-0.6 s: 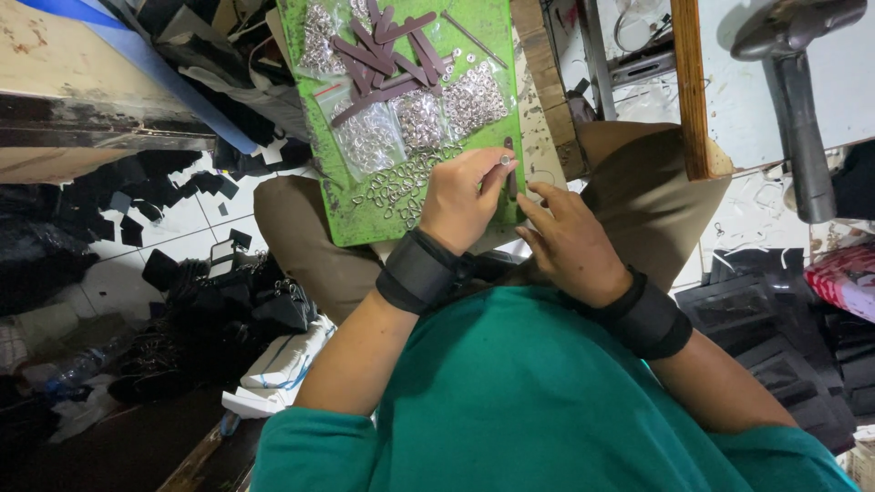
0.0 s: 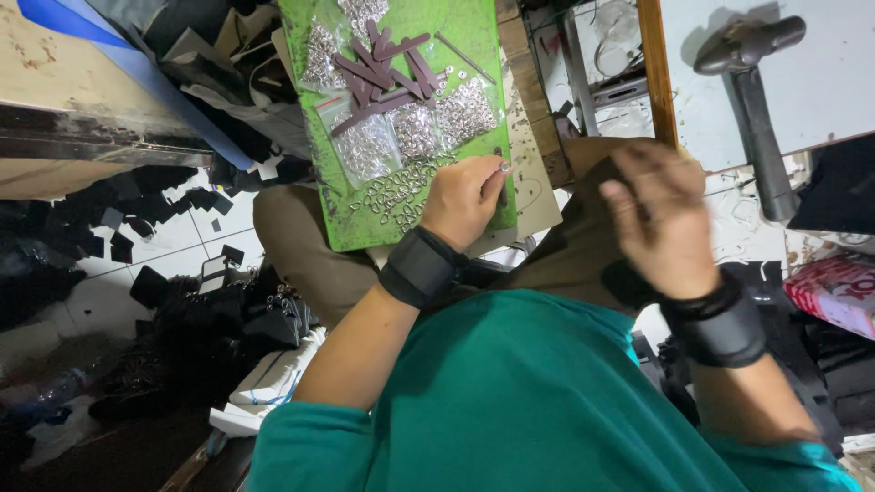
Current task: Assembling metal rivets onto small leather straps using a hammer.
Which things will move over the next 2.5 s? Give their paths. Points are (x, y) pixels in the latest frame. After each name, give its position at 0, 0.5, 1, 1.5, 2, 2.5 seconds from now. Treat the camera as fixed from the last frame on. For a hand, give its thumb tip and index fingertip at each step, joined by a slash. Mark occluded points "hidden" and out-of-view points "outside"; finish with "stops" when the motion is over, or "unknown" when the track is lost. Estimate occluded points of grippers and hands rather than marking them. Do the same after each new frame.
dark metal hammer: (753, 108) (754, 105) (632, 164) (560, 181) (545, 188) (535, 167)
right hand: (607, 188)/(612, 154) (742, 132)/(766, 98) (630, 183)/(629, 156) (569, 198)/(560, 158) (557, 206)/(549, 167) (538, 181)/(532, 155)

